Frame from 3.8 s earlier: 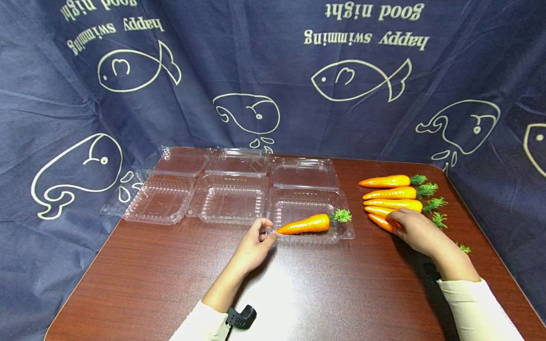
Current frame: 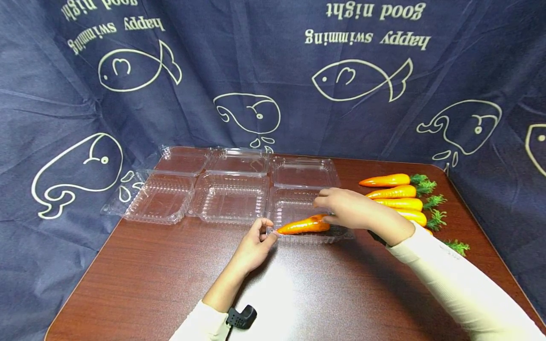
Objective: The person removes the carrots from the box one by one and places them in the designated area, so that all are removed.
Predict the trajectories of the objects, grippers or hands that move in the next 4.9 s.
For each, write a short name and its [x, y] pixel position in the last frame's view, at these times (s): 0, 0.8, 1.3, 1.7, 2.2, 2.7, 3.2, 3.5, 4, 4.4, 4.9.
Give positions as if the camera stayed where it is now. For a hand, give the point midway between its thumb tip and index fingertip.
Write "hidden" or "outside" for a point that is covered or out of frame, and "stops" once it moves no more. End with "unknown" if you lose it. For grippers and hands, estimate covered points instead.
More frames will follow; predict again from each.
orange toy carrot with green leaves: [311, 224] [311, 224] [311, 224] [308, 226] [308, 226] [309, 224] [308, 224] [308, 224] [310, 220] [313, 208] [336, 203]
right hand: [325, 216] [312, 220] [311, 226] [311, 227] [313, 227] [314, 225] [313, 225] [314, 226] [316, 221] [321, 210] [344, 205]

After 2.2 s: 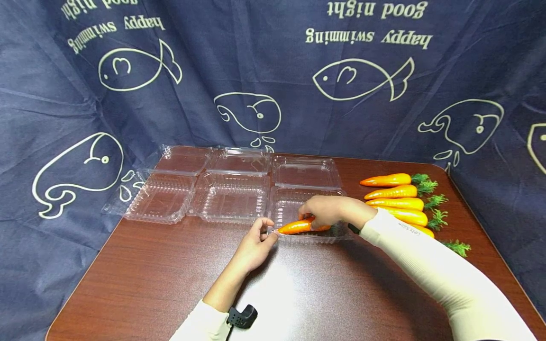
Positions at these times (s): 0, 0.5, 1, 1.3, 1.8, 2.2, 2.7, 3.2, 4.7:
orange toy carrot with green leaves: [309, 225] [309, 224] [308, 224] [308, 224] [310, 220] [314, 208] [337, 203] [367, 212] hidden
right hand: [313, 227] [315, 224] [314, 225] [314, 226] [316, 221] [321, 210] [345, 205] [375, 214] unknown

